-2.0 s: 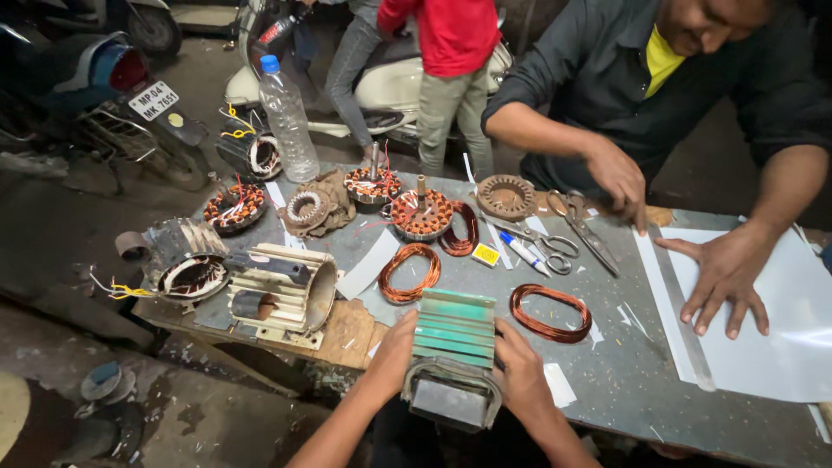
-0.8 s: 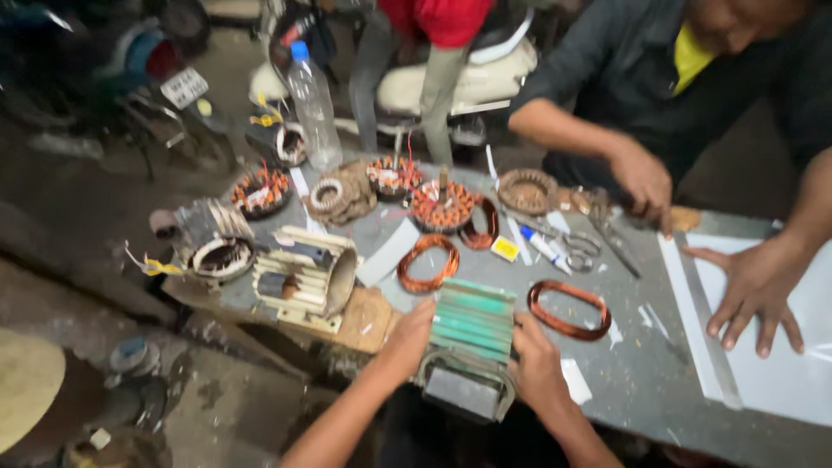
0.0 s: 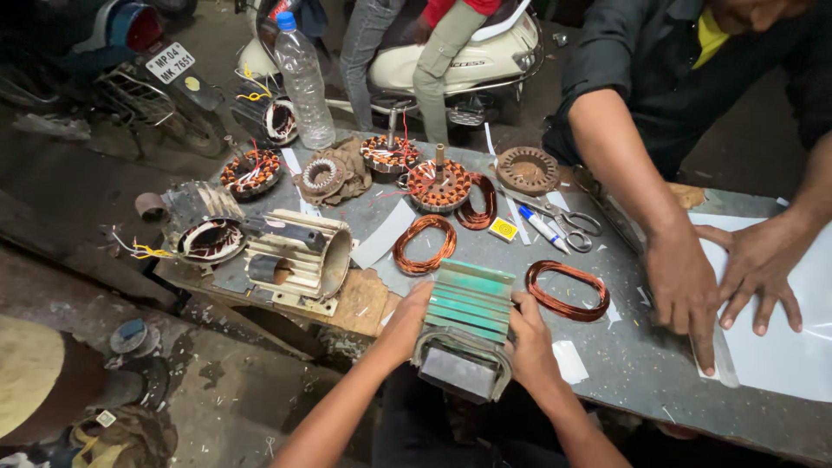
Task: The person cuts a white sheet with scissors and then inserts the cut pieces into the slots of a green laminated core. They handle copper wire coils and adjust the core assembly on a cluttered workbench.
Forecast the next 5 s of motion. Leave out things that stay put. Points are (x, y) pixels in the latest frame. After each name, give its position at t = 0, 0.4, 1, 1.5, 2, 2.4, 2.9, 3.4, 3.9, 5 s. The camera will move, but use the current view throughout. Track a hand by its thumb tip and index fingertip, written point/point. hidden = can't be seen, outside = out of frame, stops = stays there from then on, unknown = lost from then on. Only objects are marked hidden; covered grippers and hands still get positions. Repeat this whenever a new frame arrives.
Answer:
left hand: (441, 308)/(453, 289) (438, 322)/(449, 311) (430, 316)/(441, 308) (426, 305)/(433, 298) (428, 308)/(433, 302) (426, 317)/(430, 312) (439, 307)/(452, 287) (440, 308)/(451, 291) (443, 326)/(449, 311) (427, 314)/(429, 307)

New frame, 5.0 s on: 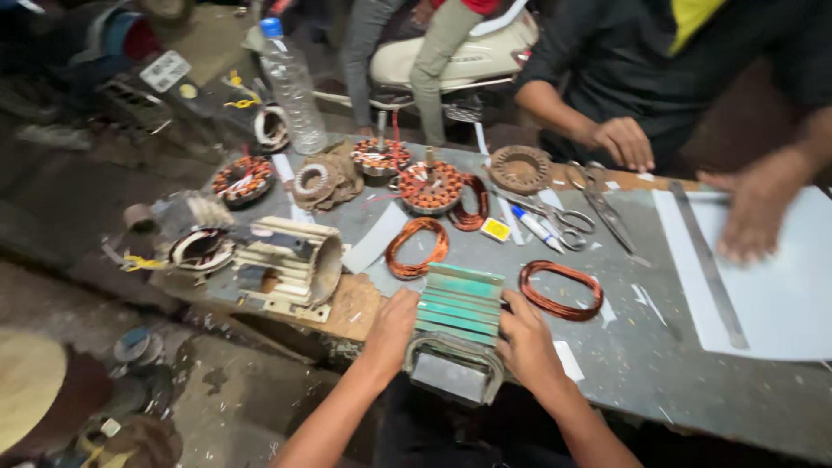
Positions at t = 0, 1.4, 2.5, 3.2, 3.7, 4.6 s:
green finned motor housing: (458, 330) (459, 334) (469, 309) stops
small white paper piece: hidden hidden (562, 387) (555, 364) (554, 360) (552, 351)
left hand: (425, 318)/(428, 311) (426, 325)/(435, 314) (515, 349)/(515, 320) (547, 373)/(557, 341) (547, 345)/(566, 332) (545, 350)/(546, 331)
right hand: (493, 341)/(483, 308) (492, 328)/(483, 307) (586, 425)/(585, 397) (581, 375)/(583, 371) (540, 359)/(544, 339) (557, 357)/(577, 332)

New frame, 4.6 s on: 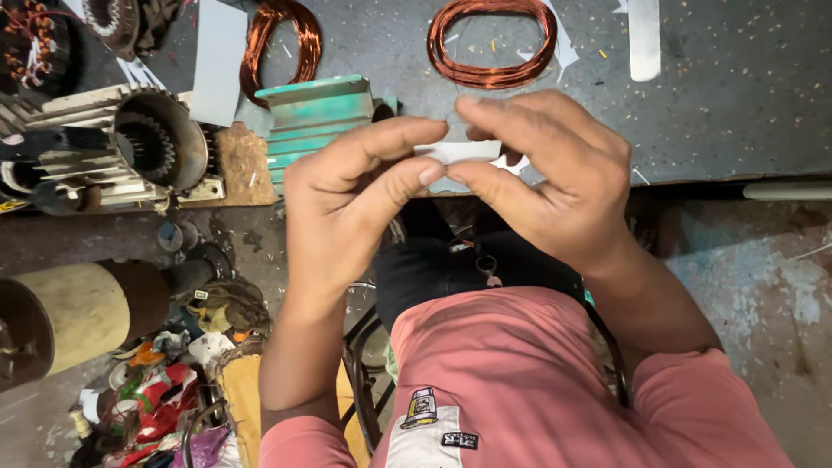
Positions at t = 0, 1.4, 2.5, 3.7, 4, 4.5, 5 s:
green finned motor housing: (320, 130) (329, 155) (331, 154) (344, 167) (341, 167) (350, 152) (384, 154)
small white paper piece: (458, 152) (380, 133) hidden hidden hidden hidden hidden
left hand: (432, 167)/(431, 129) (276, 135)/(272, 90) (306, 127)/(301, 83) (300, 115)/(315, 105) (315, 149)/(291, 97) (283, 135)/(268, 94) (383, 258)/(306, 231)
right hand: (454, 169)/(470, 118) (397, 147)/(393, 136) (394, 148)/(394, 135) (397, 159)/(393, 143) (395, 149)/(398, 124) (392, 135)/(384, 90) (424, 121)/(405, 85)

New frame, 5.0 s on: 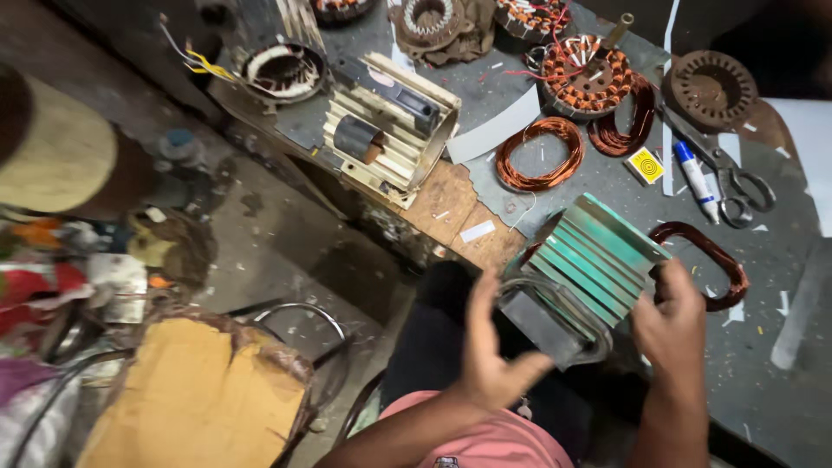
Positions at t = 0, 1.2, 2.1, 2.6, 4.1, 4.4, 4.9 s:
green finned motor housing: (578, 279) (565, 253) (559, 251) (562, 254) (552, 248) stops
left hand: (546, 357)/(483, 283) (542, 343)/(529, 295) (520, 310)/(535, 306) (535, 305)/(535, 294) (520, 314)/(464, 260) (460, 310)/(417, 265) (513, 288)/(498, 197)
right hand: (629, 286)/(634, 255) (551, 318)/(559, 297) (564, 312)/(563, 297) (559, 316)/(574, 317) (568, 298)/(583, 286) (677, 354)/(679, 341) (632, 367)/(639, 363)

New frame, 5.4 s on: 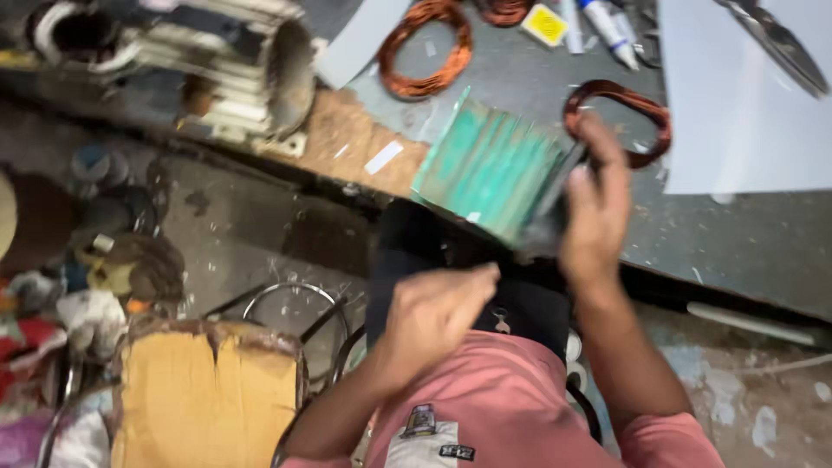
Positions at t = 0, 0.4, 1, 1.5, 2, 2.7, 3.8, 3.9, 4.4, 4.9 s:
green finned motor housing: (501, 175) (505, 177) (511, 171) (511, 159) (506, 174) (500, 172) (461, 166) (473, 159) (473, 174) (481, 157)
copper wire coil: (620, 122) (620, 122) (620, 122) (620, 122) (620, 122) (620, 122) (620, 122) (620, 122) (616, 126) (727, 230)
left hand: (482, 292)/(481, 268) (458, 238)/(468, 225) (463, 236)/(456, 234) (452, 226)/(407, 180) (451, 220)/(422, 177) (451, 216)/(416, 175) (500, 97)/(523, 89) (509, 94)/(530, 69) (516, 113)/(522, 67) (606, 256)/(599, 201)
right hand: (576, 176)/(587, 129) (488, 272)/(487, 261) (494, 228)/(499, 229) (503, 231)/(593, 200) (499, 227)/(579, 218) (493, 219)/(577, 211) (450, 363)/(428, 326) (545, 273)/(533, 260) (650, 109)/(656, 102) (773, 221)/(789, 203)

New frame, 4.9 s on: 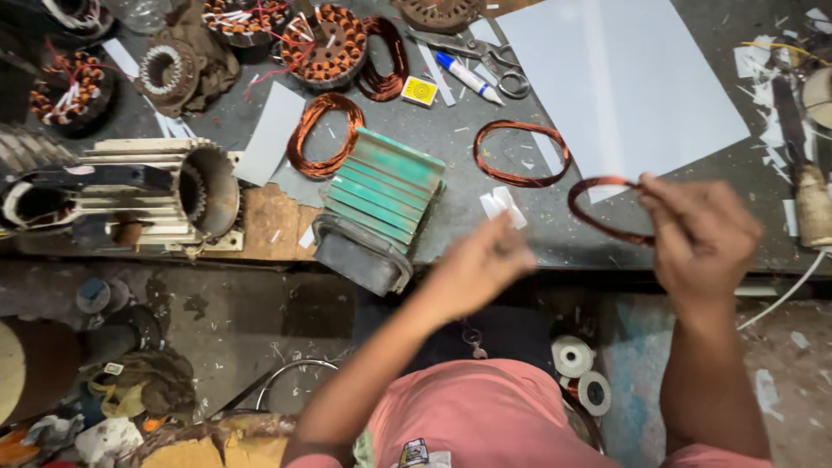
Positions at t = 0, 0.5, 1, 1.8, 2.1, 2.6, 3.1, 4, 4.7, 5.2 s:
copper wire coil: (619, 211) (529, 279) (478, 284) (481, 359) (480, 361) (507, 314) (529, 294) (530, 156) (452, 160) (453, 157)
left hand: (530, 262)/(515, 217) (484, 259)/(506, 270) (413, 270)/(441, 280) (432, 393)/(418, 359) (436, 403)/(414, 385) (503, 343)/(487, 318) (520, 299)/(513, 281) (491, 153)/(517, 126) (416, 151)/(412, 95) (357, 185)/(366, 174)
right hand: (649, 192)/(648, 175) (540, 262)/(530, 241) (532, 275)/(515, 254) (543, 360)/(524, 342) (531, 367)/(523, 344) (533, 333)/(544, 315) (539, 312)/(551, 292) (552, 176)/(565, 167) (454, 190)/(456, 177) (464, 195)/(462, 179)

